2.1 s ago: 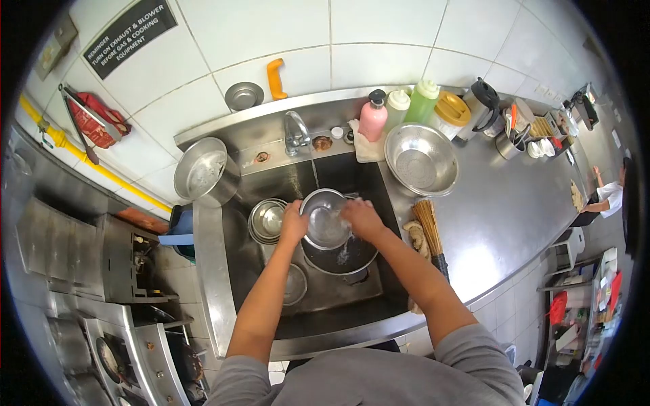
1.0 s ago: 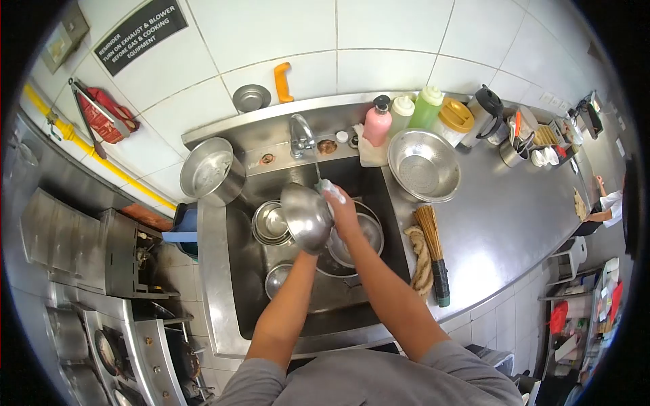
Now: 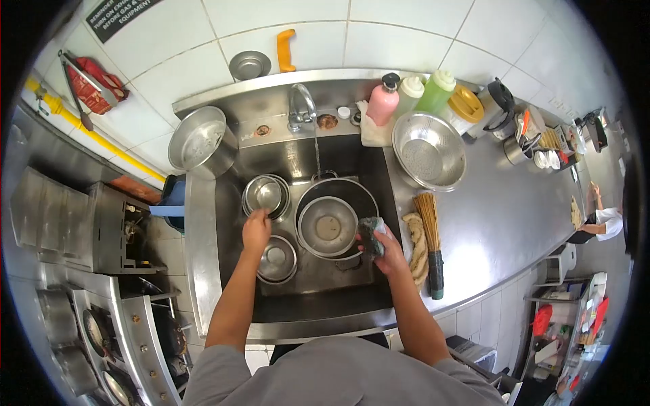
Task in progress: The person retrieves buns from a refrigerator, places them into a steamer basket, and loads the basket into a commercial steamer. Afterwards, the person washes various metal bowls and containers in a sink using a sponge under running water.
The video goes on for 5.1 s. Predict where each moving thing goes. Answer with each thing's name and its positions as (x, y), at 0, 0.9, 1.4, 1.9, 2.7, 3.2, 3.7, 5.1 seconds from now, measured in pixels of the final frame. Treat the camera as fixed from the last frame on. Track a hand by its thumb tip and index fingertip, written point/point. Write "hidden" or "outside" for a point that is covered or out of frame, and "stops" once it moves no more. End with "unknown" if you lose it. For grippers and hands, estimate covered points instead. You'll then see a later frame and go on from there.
sponge scouring pad: (372, 235) (326, 147) (306, 186) (337, 160) (317, 264) (356, 274) (362, 268) (365, 252)
small steel bowl: (328, 226) (324, 156) (303, 170) (315, 172) (277, 233) (276, 262) stops
left hand: (273, 224)/(274, 217) (303, 159)/(301, 154) (285, 177)/(286, 168) (303, 185)/(297, 162) (264, 222)/(264, 215) (280, 229)/(281, 223) (334, 218)/(331, 213) (317, 192)/(321, 179)
right hand: (375, 231)/(370, 222) (325, 157)/(335, 138) (314, 190)/(308, 184) (336, 171)/(348, 155) (312, 261)/(305, 254) (350, 273)/(346, 256) (354, 269)/(355, 251) (360, 249)/(359, 233)

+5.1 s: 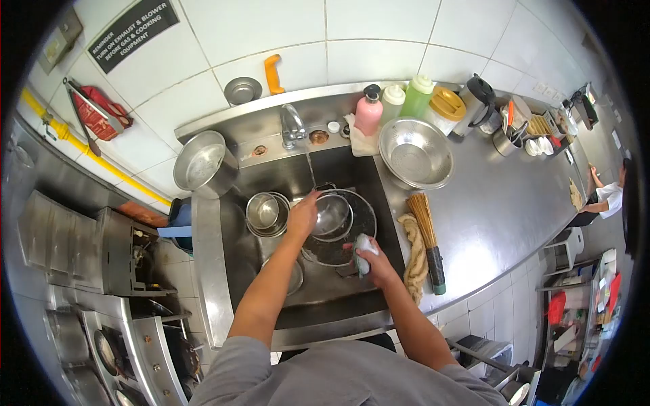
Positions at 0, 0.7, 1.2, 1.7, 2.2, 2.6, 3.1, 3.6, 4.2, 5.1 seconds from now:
sponge scouring pad: (364, 254) (332, 213) (308, 183) (362, 221) (372, 228) (372, 225) (357, 190) (316, 167) (302, 188) (374, 237)
small steel bowl: (329, 215) (317, 188) (292, 214) (269, 269) (276, 272) (276, 272) (276, 272) (276, 272) (276, 272) hidden
small steel bowl: hidden (310, 240) (310, 240) (310, 240) (310, 240) (327, 230) (306, 185) (320, 181) (289, 217) (282, 273)
left hand: (314, 202)/(316, 190) (297, 190)/(298, 183) (280, 202)/(289, 199) (264, 252)/(263, 248) (307, 223)/(303, 217) (319, 223)/(323, 211) (296, 187)/(298, 174) (300, 185)/(300, 175) (282, 210)/(283, 205) (316, 225)/(311, 215)
right hand: (358, 251)/(356, 237) (310, 194)/(306, 189) (312, 188)/(304, 182) (356, 222)/(356, 215) (369, 226)/(369, 220) (374, 224)/(372, 216) (365, 181)/(354, 178) (318, 186)/(318, 179) (305, 195)/(299, 187) (381, 238)/(375, 227)

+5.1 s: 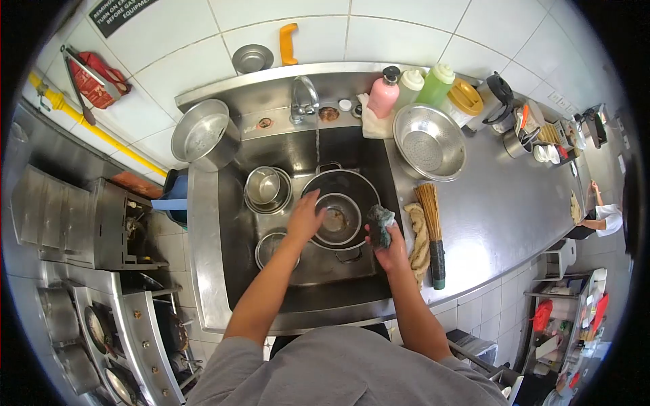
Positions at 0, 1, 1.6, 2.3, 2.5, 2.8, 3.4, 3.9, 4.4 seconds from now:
sponge scouring pad: (380, 224) (345, 175) (322, 169) (339, 148) (344, 142) (334, 198) (288, 157) (203, 135) (203, 135)
small steel bowl: (334, 218) (316, 178) (331, 176) (326, 191) (330, 165) (308, 167) (275, 190) (295, 218) (322, 212)
left hand: (320, 206)/(316, 195) (308, 188)/(301, 171) (313, 185)/(314, 167) (304, 186)/(312, 170) (313, 173)/(315, 146) (293, 182)/(284, 158) (272, 196)/(283, 193) (279, 228)/(275, 220) (302, 217)/(300, 209)
right hand: (388, 226)/(382, 214) (325, 193)/(323, 181) (322, 181)/(318, 172) (328, 179)/(324, 171) (337, 158)/(345, 142) (327, 196)/(326, 189) (256, 161)/(273, 149) (285, 122)/(288, 105) (313, 133)/(310, 134)

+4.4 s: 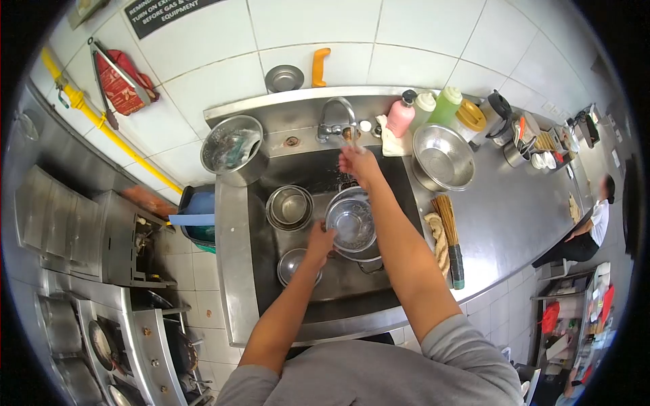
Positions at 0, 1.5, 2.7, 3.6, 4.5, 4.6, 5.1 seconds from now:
small steel bowl: (299, 268) (299, 268) (299, 268) (299, 268) (298, 258) (297, 263) (296, 226)
small steel bowl: (351, 224) (365, 212) (353, 182) (349, 175) (366, 179) (367, 178) (352, 165)
left hand: (334, 229)/(330, 222) (343, 215)/(345, 211) (341, 179)/(339, 175) (299, 214)/(300, 216) (284, 265)/(276, 258) (282, 263)/(278, 256) (280, 235)/(275, 221)
right hand: (345, 150)/(342, 151) (377, 222)/(378, 216) (365, 191)/(365, 184) (362, 185)/(360, 179) (367, 180)/(359, 182) (362, 175)/(345, 183) (344, 159)/(315, 177)

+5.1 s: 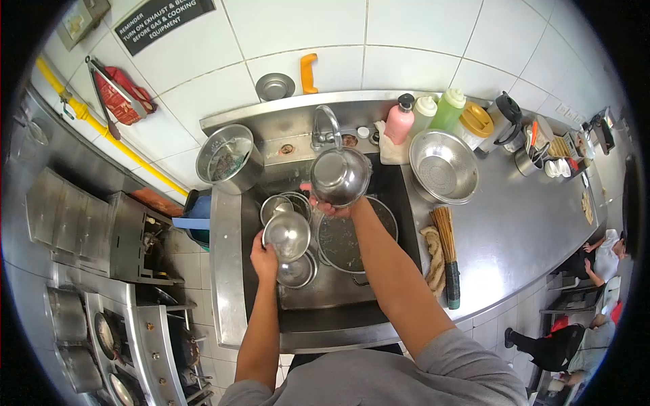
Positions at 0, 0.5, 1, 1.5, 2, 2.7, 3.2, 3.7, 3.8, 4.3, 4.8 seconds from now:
small steel bowl: (295, 269) (295, 269) (295, 269) (295, 269) (295, 269) (295, 264) (290, 262) (316, 194) (334, 192) (335, 159) (337, 209)
small steel bowl: (286, 235) (335, 187) (337, 166) (333, 198) (352, 174) (341, 179) (334, 182) hidden hidden hidden (380, 245)
small steel bowl: (340, 176) (358, 272) (376, 274) (371, 198) (365, 195) (356, 192) (350, 202) (343, 213) (352, 240) (395, 289) hidden
left hand: (269, 244)/(265, 230) (321, 198)/(318, 191) (345, 164)/(363, 167) (329, 181)/(341, 178) (290, 206)/(294, 203) (286, 276)/(280, 279) (281, 262)/(278, 260) (309, 208)/(303, 202) (320, 201)/(317, 197) (349, 162)/(361, 164) (337, 195)/(352, 193)
right hand: (332, 169)/(302, 188) (357, 256)/(349, 252) (385, 276)/(384, 266) (384, 205)/(393, 192) (367, 181)/(370, 166) (354, 189)/(337, 190) (354, 190)/(356, 184) (346, 214)/(328, 213) (354, 233)/(339, 231) (391, 278)/(378, 273) (402, 242)/(399, 232)

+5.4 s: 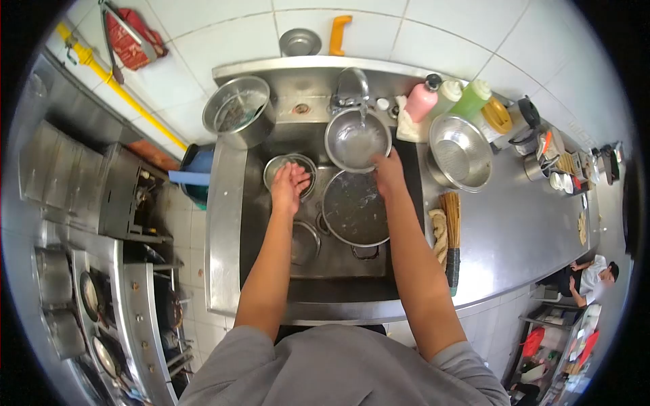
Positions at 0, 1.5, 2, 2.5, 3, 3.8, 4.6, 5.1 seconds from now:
small steel bowl: hidden hidden hidden hidden hidden (297, 232) (291, 234) (317, 173)
small steel bowl: (300, 243) (295, 179) (367, 166) (357, 142) (360, 156) (344, 156) (355, 147) (376, 221)
small steel bowl: (357, 139) hidden (395, 254) (455, 246) (494, 239) stops
small steel bowl: hidden (376, 222) (435, 237) (492, 251) hidden hidden hidden hidden
left hand: (290, 165)/(297, 165) (280, 179)/(280, 169) (345, 158)/(348, 158) (370, 143)/(389, 153) (344, 152)/(346, 145) (286, 237)/(273, 236) (283, 226)/(293, 214) (293, 176)/(290, 168)
right hand: (372, 158)/(376, 145) (379, 205)/(370, 202) (418, 242)/(417, 234) (488, 259)/(483, 252) (490, 263)/(482, 264) (363, 170)/(365, 166) (358, 144)/(318, 161) (377, 201)/(359, 200)

